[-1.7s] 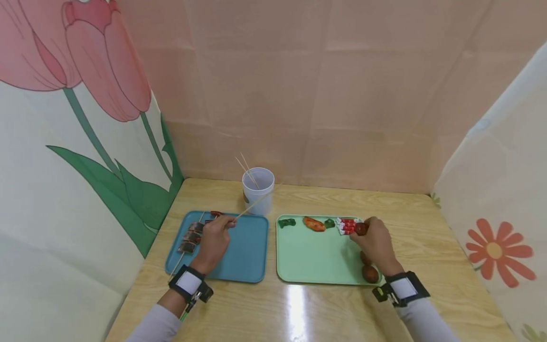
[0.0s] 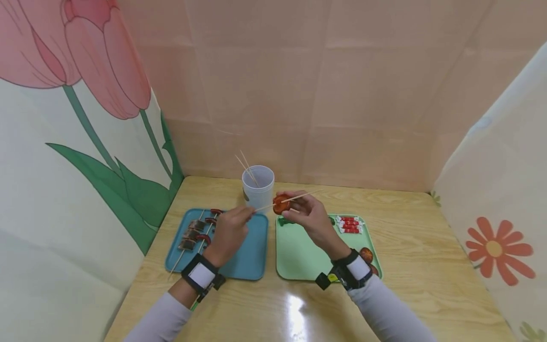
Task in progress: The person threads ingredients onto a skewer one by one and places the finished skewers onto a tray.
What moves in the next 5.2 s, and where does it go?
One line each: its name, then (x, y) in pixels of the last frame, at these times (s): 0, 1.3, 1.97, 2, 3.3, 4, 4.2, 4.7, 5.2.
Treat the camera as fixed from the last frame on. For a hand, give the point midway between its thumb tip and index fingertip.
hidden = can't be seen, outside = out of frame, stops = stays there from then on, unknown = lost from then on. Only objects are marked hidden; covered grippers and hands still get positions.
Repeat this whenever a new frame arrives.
thin wooden skewer: (270, 205) (254, 198) (251, 198) (251, 198) (269, 199) (276, 195) (271, 195) (260, 194) (258, 194)
round brown mushroom: (281, 203) (247, 204) (245, 203) (245, 203) (261, 205) (268, 202) (263, 201) (253, 201) (250, 201)
round brown mushroom: (366, 255) (363, 251) (362, 246) (361, 244) (300, 186) (284, 194) (279, 193) (267, 192) (265, 192)
left hand: (263, 214) (238, 214) (237, 214) (237, 214) (250, 213) (257, 210) (252, 211) (243, 212) (240, 212)
right hand: (297, 203) (378, 253) (375, 247) (373, 243) (315, 182) (303, 192) (313, 207) (360, 260) unknown

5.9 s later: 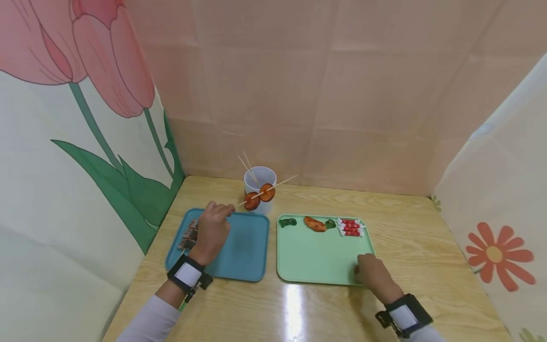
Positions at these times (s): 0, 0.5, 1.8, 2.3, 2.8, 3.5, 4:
thin wooden skewer: (259, 195) (263, 195) (270, 199) (269, 200) (250, 207) (223, 231) (217, 237)
round brown mushroom: (252, 200) (255, 201) (261, 203) (261, 205) (247, 212) (223, 234) (218, 240)
round brown mushroom: (267, 192) (271, 193) (277, 198) (277, 199) (259, 201) (231, 222) (224, 227)
round brown mushroom: (358, 271) (328, 208) (302, 188) (292, 192) (270, 191) (239, 212) (229, 217)
left hand: (242, 211) (245, 211) (251, 212) (251, 213) (245, 226) (222, 257) (222, 261)
right hand: (371, 270) (341, 209) (316, 186) (308, 191) (285, 228) (282, 239) (283, 238)

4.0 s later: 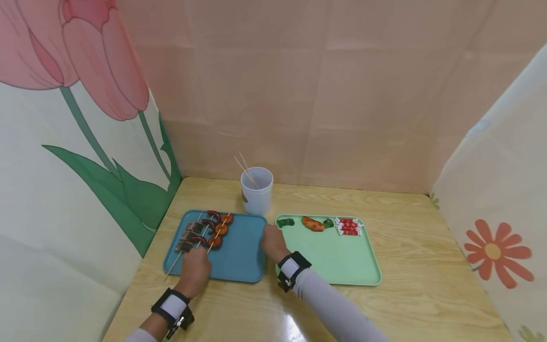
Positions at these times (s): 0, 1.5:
left hand: (219, 263) (229, 232)

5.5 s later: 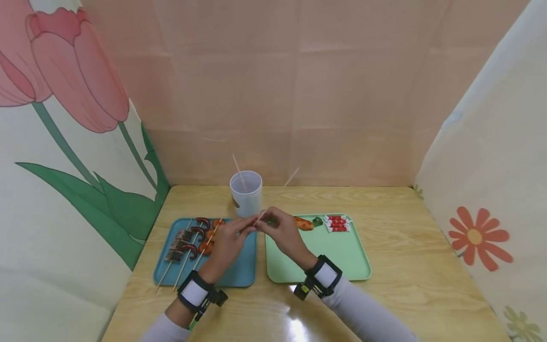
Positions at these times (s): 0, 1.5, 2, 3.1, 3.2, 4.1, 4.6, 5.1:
thin wooden skewer: (269, 206) (248, 226) (246, 218) (251, 217) (251, 216) (256, 216) (267, 214) (246, 212)
green pepper piece: (317, 221) (316, 222) (300, 200) (284, 194) (282, 197) (271, 208) (251, 223) (232, 224)
left hand: (270, 220) (246, 241) (244, 234) (239, 232) (239, 231) (238, 231) (245, 228) (234, 227)
right hand: (270, 223) (333, 220) (316, 200) (297, 196) (296, 198) (282, 205) (265, 221) (313, 226)

